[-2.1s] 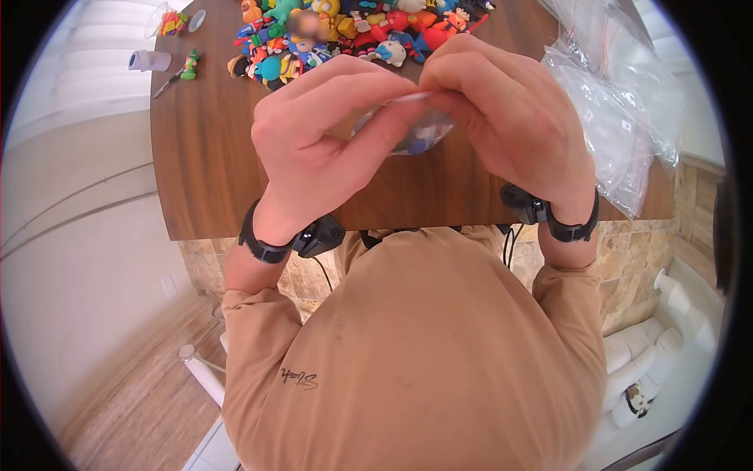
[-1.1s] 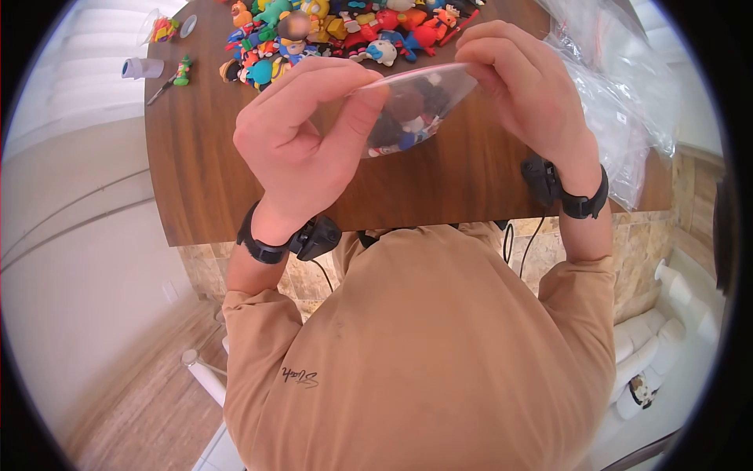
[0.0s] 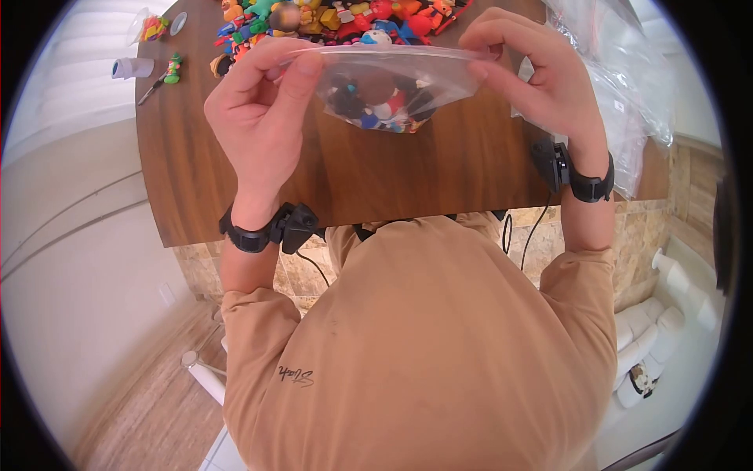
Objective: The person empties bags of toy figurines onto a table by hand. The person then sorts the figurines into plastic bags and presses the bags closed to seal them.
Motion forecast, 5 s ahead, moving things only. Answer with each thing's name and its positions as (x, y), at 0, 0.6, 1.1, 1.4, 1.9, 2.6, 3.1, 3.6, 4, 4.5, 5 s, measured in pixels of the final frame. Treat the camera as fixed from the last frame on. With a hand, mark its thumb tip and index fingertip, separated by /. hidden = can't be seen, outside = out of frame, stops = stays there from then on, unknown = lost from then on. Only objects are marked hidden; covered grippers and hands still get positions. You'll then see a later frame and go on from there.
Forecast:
clear zip bag of red, black and white figurines: (384, 89) (378, 97) (376, 98) (381, 97) (399, 107) (379, 119) (352, 117) (342, 123) (349, 127) (346, 123) (348, 119)
left hand: (314, 60)/(314, 44) (313, 76)/(315, 61) (298, 77)/(299, 60) (359, 80)/(365, 41) (389, 81)/(402, 64) (364, 106)/(365, 91) (332, 120)/(327, 110) (321, 113)/(317, 106) (327, 112)/(321, 107) (330, 99)/(323, 91) (330, 91)/(328, 80)
right hand: (476, 62)/(477, 50) (470, 69)/(474, 64) (454, 70)/(456, 66) (448, 73)/(448, 67) (437, 81)/(444, 75) (420, 108)/(440, 101) (401, 121)/(411, 112) (379, 105)/(373, 93) (381, 89)/(369, 81) (360, 89)/(352, 73) (361, 76)/(345, 64)

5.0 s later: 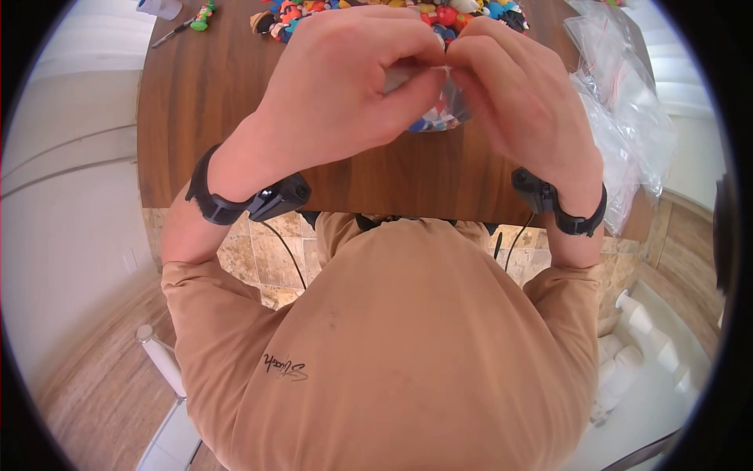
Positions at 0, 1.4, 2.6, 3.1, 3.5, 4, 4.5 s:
clear zip bag of red, black and white figurines: (438, 104) (419, 70) (294, 65) (166, 113) (163, 108) (158, 103) (162, 111)
clear zip bag with small white label: hidden hidden hidden hidden hidden (634, 109) (307, 58)
left hand: (430, 73)/(433, 62) (428, 67)/(417, 40) (290, 80)/(287, 57) (157, 111)/(161, 106) (154, 95)/(144, 83) (172, 95)/(161, 87) (330, 153)/(310, 108)
right hand: (457, 70)/(457, 55) (431, 65)/(414, 55) (327, 65)/(326, 45) (563, 105)/(577, 88) (589, 152)/(598, 148) (653, 148)/(648, 144) (350, 138)/(344, 127)

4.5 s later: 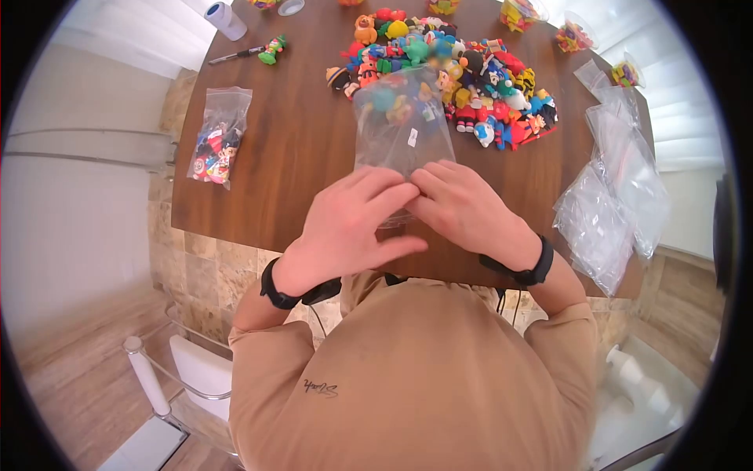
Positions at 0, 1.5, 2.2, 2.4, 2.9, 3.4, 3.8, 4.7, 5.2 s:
clear zip bag with small white label: (404, 139) (333, 194) (342, 184) (355, 180) (348, 183) (328, 167) (342, 169) (321, 152) (321, 145)
blue and white figurine: hidden (415, 192) (400, 198) (399, 201) (383, 192) (367, 182) (353, 174) hidden hidden
brown-haired figurine with yellow trim: hidden (434, 107) (434, 107) (434, 107) (434, 107) (429, 156) (398, 181) hidden hidden
left hand: (414, 228)/(410, 190) (377, 186)/(375, 181) (381, 188)/(384, 177) (389, 189)/(392, 178) (391, 196)/(394, 185) (370, 164)/(369, 154) (385, 179)/(389, 169) (351, 159)/(351, 152) (369, 122)/(367, 118)
right hand: (423, 214)/(422, 206) (441, 195)/(430, 175) (418, 210)/(406, 193) (409, 213)/(400, 195) (450, 129)/(432, 108) (434, 168)/(426, 139) (387, 195)/(385, 172) (478, 102)/(492, 65) (479, 109)/(496, 67)

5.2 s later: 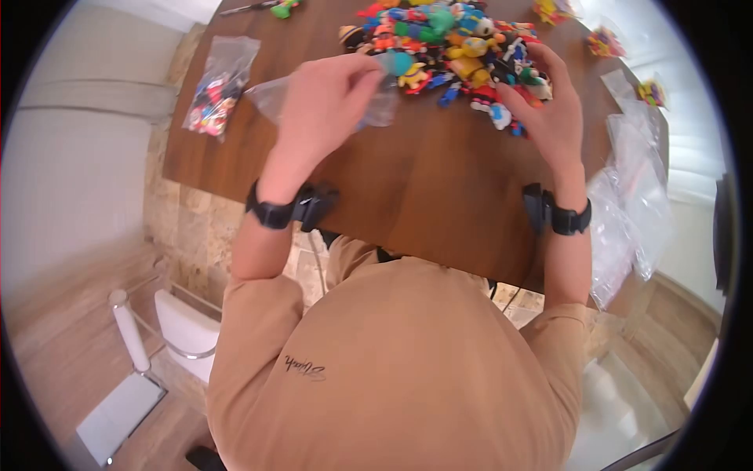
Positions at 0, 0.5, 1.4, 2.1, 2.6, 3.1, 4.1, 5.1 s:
clear zip bag with small white label: (324, 100) (336, 103) (349, 89) (348, 91) (347, 88) (339, 85) (351, 92) (352, 91)
black figurine with teal spots: (535, 78) (404, 134) hidden (339, 70) hidden hidden hidden hidden
black-haired figurine in blue outfit: hidden hidden hidden (499, 71) (510, 82) (424, 115) (373, 120) (389, 122)
yellow figurine: (469, 48) (469, 48) (469, 48) (469, 48) (469, 48) (469, 48) (461, 78) (353, 90)
left hand: (378, 82)/(377, 77) (388, 109)/(393, 103) (361, 82)/(362, 79) (374, 101)/(374, 102) (375, 93)/(376, 94) (374, 94)/(375, 95) (378, 98)/(376, 92) (390, 118)/(387, 112)
right hand: (500, 88)/(525, 48) (415, 148)/(398, 104) (513, 82)/(510, 69) (490, 82)/(500, 69) (543, 98)/(532, 83) (472, 131)/(457, 117) (486, 88)/(479, 74) (477, 95)/(463, 75)

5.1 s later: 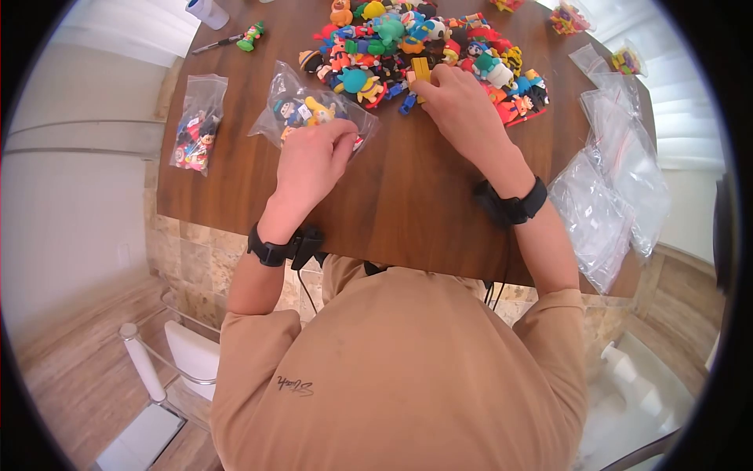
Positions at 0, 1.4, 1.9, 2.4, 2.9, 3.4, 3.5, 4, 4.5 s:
black-haired figurine in blue outfit: (351, 139) (356, 128) (362, 129) (359, 127) (355, 124) (356, 126) (359, 124) (361, 124) hidden
blocky mustard-yellow figurine: (420, 72) (345, 145) (344, 149) (343, 154) (343, 150) (344, 152) (345, 150) (347, 146) hidden
red-shirted Shin-chan figurine: hidden hidden (459, 40) (470, 57) (401, 134) (401, 129) (401, 131) (402, 130) (370, 146)
left hand: (351, 135)/(348, 130) (334, 122)/(336, 117) (352, 134)/(349, 130) (343, 124)/(343, 124) (345, 114)/(349, 114) stops
right hand: (434, 98)/(417, 81) (375, 134)/(378, 129) (457, 50)/(457, 27) (487, 65)/(479, 52) (415, 134)/(408, 119) (411, 146)/(407, 110) (410, 147)/(407, 111) (409, 147)/(411, 110) (384, 145)/(378, 129)

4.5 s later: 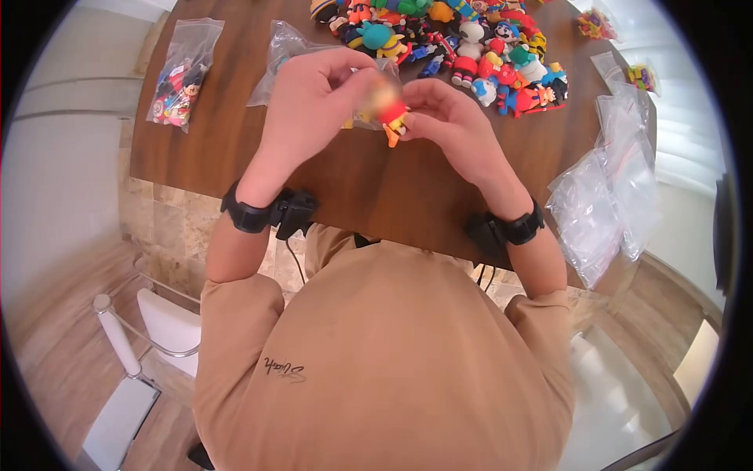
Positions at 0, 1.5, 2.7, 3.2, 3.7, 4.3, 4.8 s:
clear zip bag with small white label: (312, 73) (432, 113) (471, 161) (486, 186) (470, 179) (467, 184) (447, 154)
black-haired figurine in blue outfit: hidden (425, 103) (451, 161) (459, 181) (425, 160) hidden hidden
blocky mustard-yellow figurine: hidden (467, 123) (483, 168) (492, 191) (483, 183) (477, 181) (451, 154)
red-shirted Shin-chan figurine: (389, 111) (444, 161) (455, 189) (470, 213) (462, 200) (452, 198) (435, 178)
left hand: (370, 74)/(371, 72) (364, 76)/(384, 65) (386, 149)/(384, 141) (404, 159)/(417, 141) (365, 133)/(425, 82) (487, 154)/(488, 143) (463, 119)/(458, 105)
right hand: (407, 112)/(400, 93) (489, 180)/(493, 177) (564, 171)/(567, 168) (559, 206)/(571, 198) (549, 180)/(560, 150) (523, 165)/(539, 134) (501, 127)/(506, 114)

